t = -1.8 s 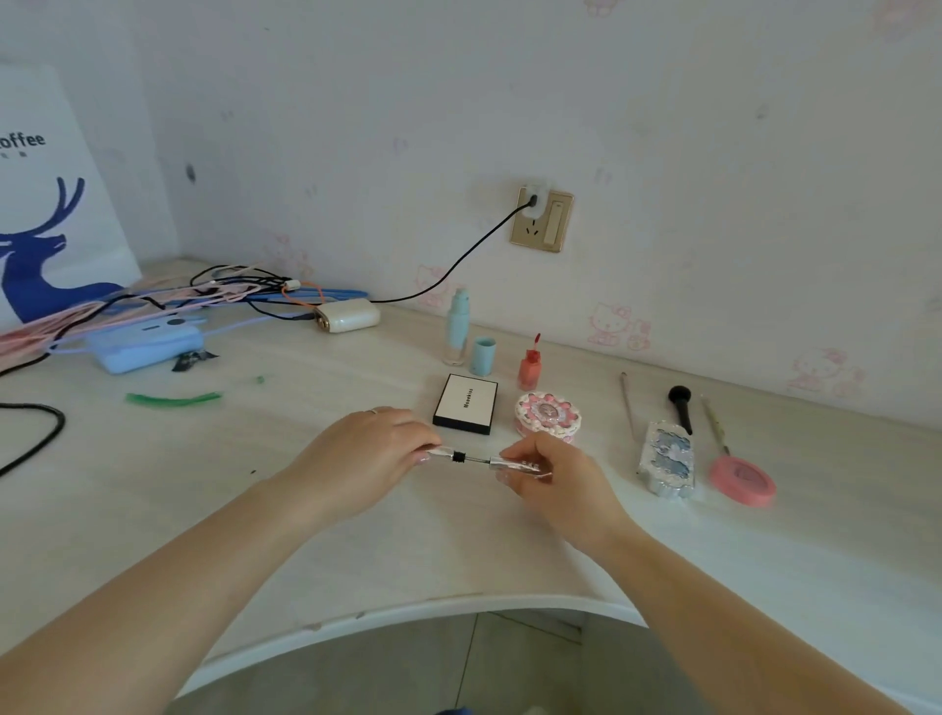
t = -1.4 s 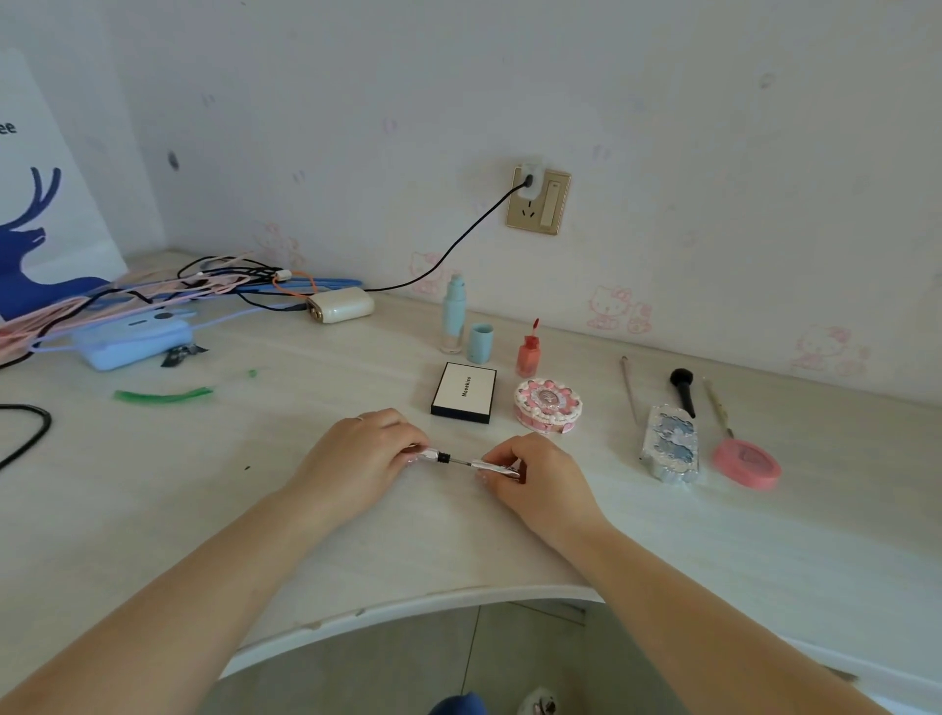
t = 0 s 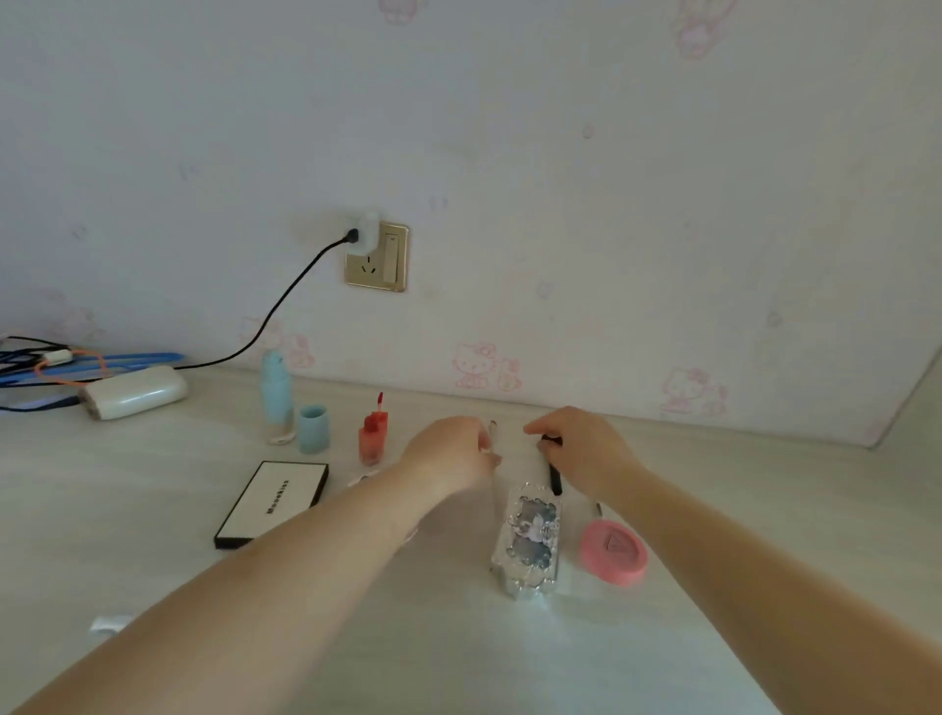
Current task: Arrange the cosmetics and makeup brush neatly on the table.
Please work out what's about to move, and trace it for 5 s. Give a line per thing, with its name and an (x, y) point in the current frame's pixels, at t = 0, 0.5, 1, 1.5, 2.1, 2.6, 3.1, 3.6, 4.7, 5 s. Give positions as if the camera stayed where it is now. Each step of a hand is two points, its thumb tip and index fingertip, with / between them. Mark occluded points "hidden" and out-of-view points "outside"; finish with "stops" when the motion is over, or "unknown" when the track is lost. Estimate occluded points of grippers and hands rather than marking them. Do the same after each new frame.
thin pale pink eyeshadow brush: (493, 457) (485, 436) (477, 413) (306, 490) (214, 662) (216, 661) (228, 664) stops
black powder brush: (555, 475) (555, 475) (555, 475) (555, 475) (555, 475) (555, 475) (555, 475) (555, 475) (542, 446) (490, 456)
left hand: (498, 454)/(486, 445) (476, 452)/(466, 447) (461, 416)/(466, 418) (219, 496)/(219, 513) (94, 680)/(104, 678) (98, 675)/(116, 658) (82, 630)/(91, 625) (418, 490)/(422, 487) (529, 451)/(516, 444) (466, 465)/(463, 459)
right hand: (545, 437)/(524, 423) (512, 455)/(504, 449) (500, 412)/(499, 416) (382, 496)/(354, 483) (297, 674)/(273, 690) (284, 679)/(281, 676) (325, 636)/(311, 634) (617, 496)/(597, 478) (555, 448)/(547, 437) (518, 466)/(503, 443)

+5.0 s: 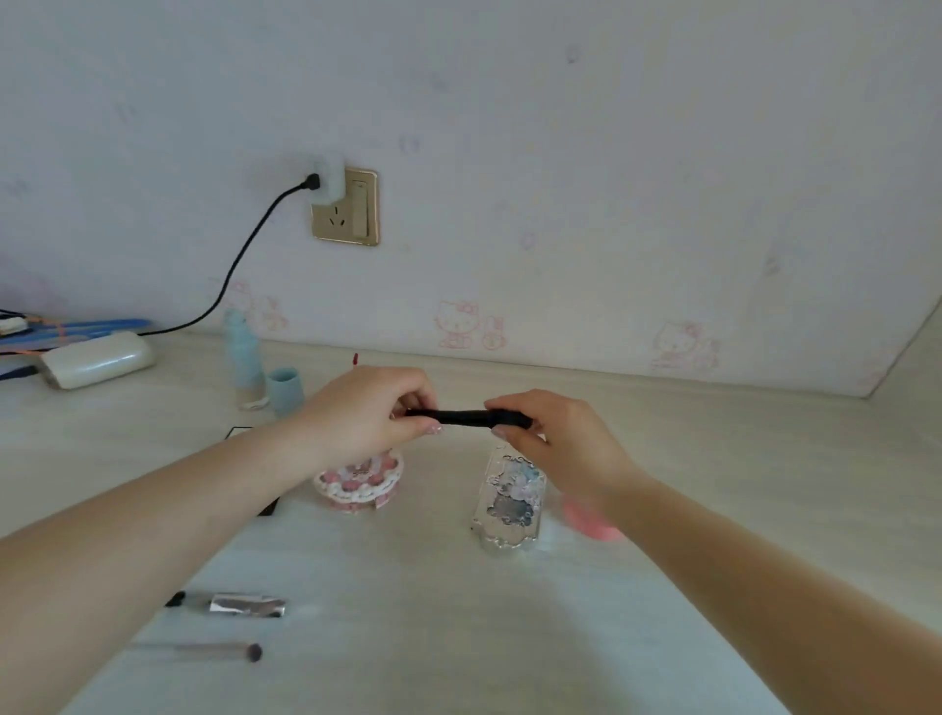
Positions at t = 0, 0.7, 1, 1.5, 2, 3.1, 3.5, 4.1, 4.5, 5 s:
black powder brush: (468, 417) (160, 692) (154, 674) (169, 660) stops
yellow cosmetic pencil: (567, 446) (567, 446) (567, 446) (567, 446) (567, 446) (595, 436) (597, 449) (317, 552) (101, 689) outside
left hand: (440, 426)/(437, 420) outside outside/(74, 691) outside/(64, 647) (361, 521)/(366, 485) (595, 433)/(586, 425) (569, 444)/(566, 443) (271, 584)/(293, 547) outside outside
right hand: (495, 426)/(480, 403) outside/(173, 711) (203, 696)/(199, 675) (199, 675)/(192, 690) (486, 512)/(481, 515) (612, 430)/(605, 424) (660, 461)/(648, 457) (409, 568)/(399, 576) (234, 676)/(220, 659) outside

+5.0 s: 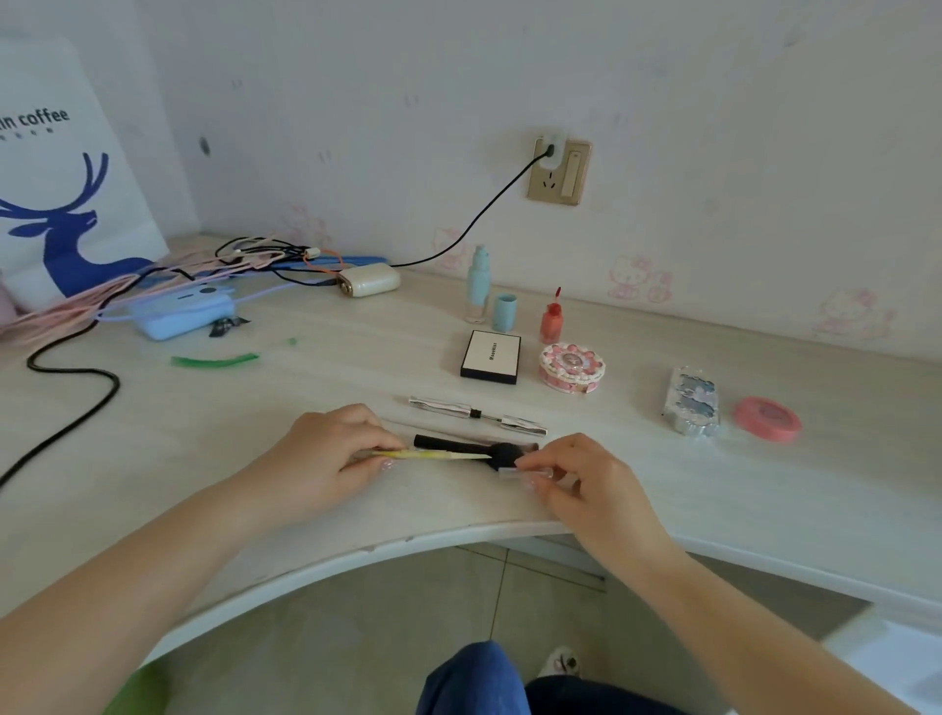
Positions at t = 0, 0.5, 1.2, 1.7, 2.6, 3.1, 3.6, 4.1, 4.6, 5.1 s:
yellow cosmetic pencil: (419, 454) (443, 456) (436, 458) (461, 461) stops
black and white rectangular compact: (492, 355) (492, 355) (492, 355) (492, 355) (493, 336) (507, 328) (570, 269) (601, 271) (658, 284) (700, 314)
left hand: (390, 459)/(412, 449) (424, 452)/(441, 441) (415, 460)/(422, 439) (427, 413)/(429, 394) (490, 349)/(484, 321) (496, 299)/(498, 279) (575, 265)/(581, 247) (600, 265)/(613, 250) (643, 278)/(671, 286) (677, 300)/(696, 310)
right hand: (532, 479)/(512, 464) (468, 488)/(474, 482) (470, 474)/(482, 461) (497, 419)/(514, 404) (498, 368)/(502, 350) (516, 368)/(506, 313) (566, 295)/(560, 261) (600, 290)/(578, 271) (657, 291)/(642, 330) (685, 302)/(669, 334)

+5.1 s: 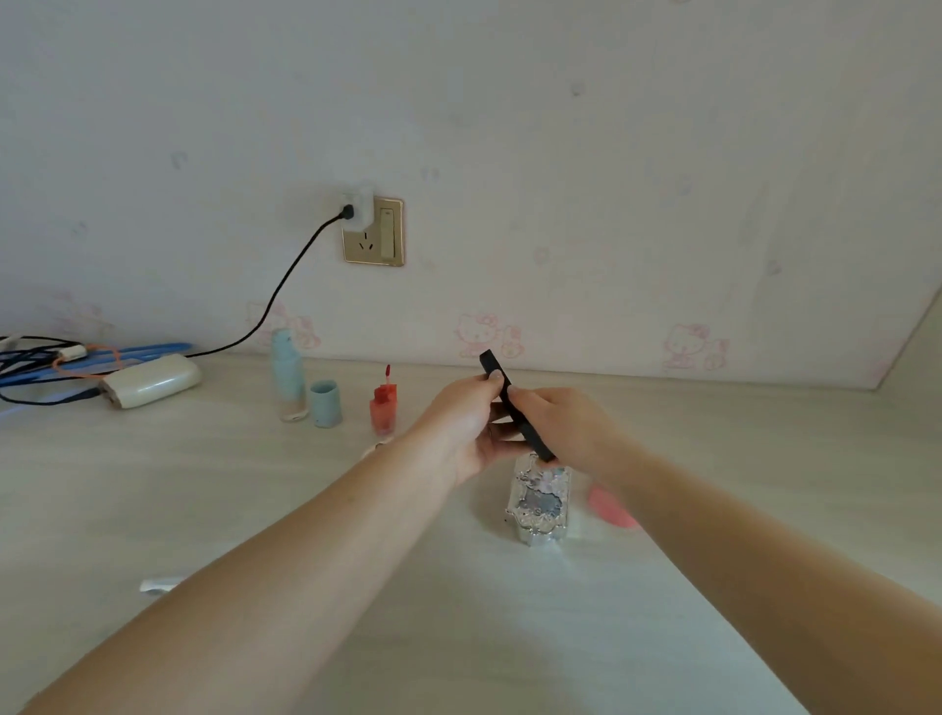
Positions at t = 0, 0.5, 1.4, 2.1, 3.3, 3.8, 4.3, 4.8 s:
black and white rectangular compact: (515, 405) (520, 369) (503, 410) (503, 420) stops
round pink and white floral compact: (407, 478) (407, 478) (407, 478) (407, 478) (370, 449) (333, 448) (319, 454) (337, 452)
left hand: (501, 380)/(520, 392) (479, 361)/(501, 354) (455, 400)/(465, 392) (441, 388)/(443, 368) (337, 399)/(399, 445) (332, 415)/(362, 417) (311, 409)/(356, 412) (302, 438)/(322, 424)
right hand: (506, 385)/(496, 423) (554, 341)/(537, 359) (541, 410)/(522, 398) (527, 390)/(529, 393) (354, 507)/(380, 357) (306, 451)/(361, 366) (300, 439)/(316, 392) (429, 372)/(409, 388)

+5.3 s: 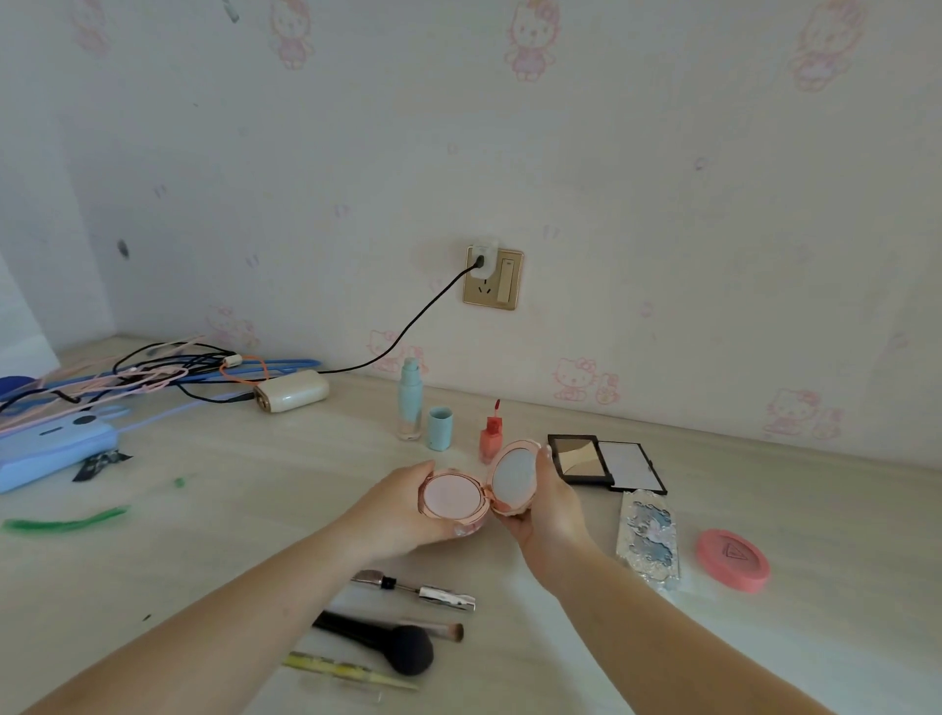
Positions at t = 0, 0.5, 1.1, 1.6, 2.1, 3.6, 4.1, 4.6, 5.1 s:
ornate silver eyeshadow palette: (648, 538) (648, 538) (648, 538) (655, 536) (656, 536) (640, 570) (628, 549) (620, 541) (637, 545)
left hand: (477, 532)/(453, 497) (460, 532)/(439, 498) (480, 487)/(489, 485) (649, 560)/(625, 515) (616, 524)/(633, 500) (577, 527)/(603, 529) (595, 546)/(583, 507) (599, 540)/(567, 499) (643, 541)/(627, 517)
right hand: (536, 449)/(514, 460) (527, 462)/(502, 470) (648, 543)/(634, 533) (675, 578)/(661, 511) (655, 584)/(656, 508) (693, 527)/(660, 558) (667, 498)/(642, 534) (664, 493)/(671, 539) (746, 489)/(719, 483)

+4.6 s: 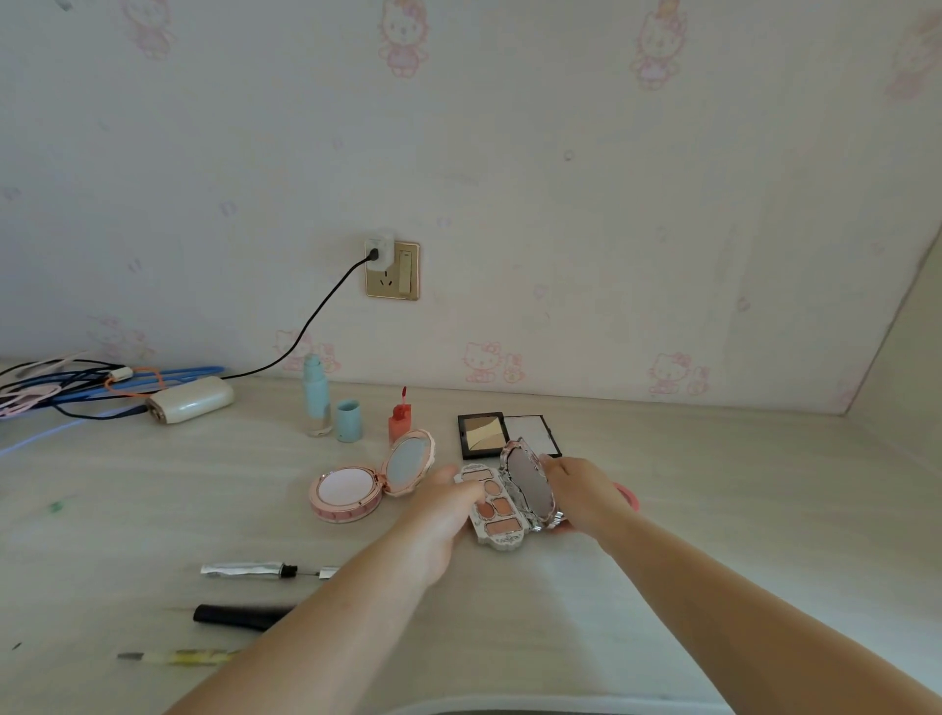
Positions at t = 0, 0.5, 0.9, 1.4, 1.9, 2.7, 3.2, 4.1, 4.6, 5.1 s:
round pink blush compact: (629, 497) (629, 497) (629, 497) (630, 497) (665, 505) (710, 514) (666, 507) (668, 491) (640, 486) (639, 488)
left hand: (490, 502)/(467, 471) (521, 496)/(511, 477) (649, 556)/(618, 504) (674, 521)/(589, 463) (623, 483)/(650, 492) (680, 494)/(711, 499) (644, 496)/(684, 498) (623, 484)/(627, 487) (619, 495)/(620, 481) (615, 500)/(611, 494)
right hand: (549, 453)/(554, 493) (613, 440)/(593, 438) (655, 501)/(646, 478) (616, 515)/(623, 465) (646, 532)/(659, 473) (676, 518)/(674, 467) (660, 503)/(632, 474) (709, 455)/(673, 460) (670, 448)/(637, 460) (674, 448)/(651, 463)

